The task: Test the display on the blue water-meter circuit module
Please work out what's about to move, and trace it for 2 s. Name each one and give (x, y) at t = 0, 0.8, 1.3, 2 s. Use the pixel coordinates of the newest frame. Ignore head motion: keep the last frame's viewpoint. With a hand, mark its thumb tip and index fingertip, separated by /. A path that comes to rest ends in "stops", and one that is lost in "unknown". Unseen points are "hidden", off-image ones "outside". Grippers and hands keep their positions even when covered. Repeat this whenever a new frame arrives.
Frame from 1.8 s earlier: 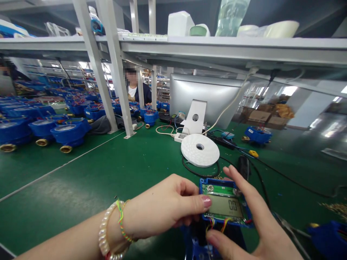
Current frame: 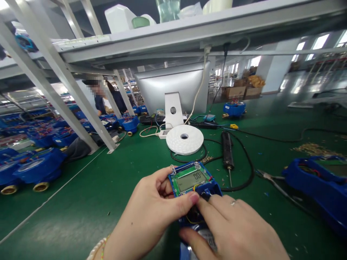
blue water-meter circuit module with LCD: (191, 182) (190, 184) (188, 186) (198, 194)
left hand: (200, 200)/(195, 180) (203, 199)/(196, 175) (200, 209)/(192, 177) (208, 220)/(203, 188)

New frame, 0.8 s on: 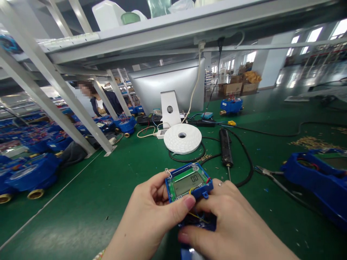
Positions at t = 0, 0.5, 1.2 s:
blue water-meter circuit module with LCD: (188, 185) (186, 187) (195, 195)
left hand: (200, 200)/(193, 175) (198, 212)/(189, 178) (206, 223)/(200, 189)
right hand: (186, 221)/(184, 217) (199, 208)/(193, 210) (202, 195)/(196, 199)

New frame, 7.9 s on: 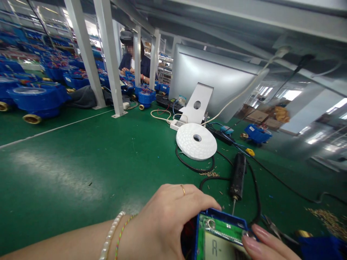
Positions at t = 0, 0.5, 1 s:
blue water-meter circuit module with LCD: (223, 246) (224, 239) (224, 233)
left hand: outside/(225, 217) outside/(219, 210) outside/(225, 207)

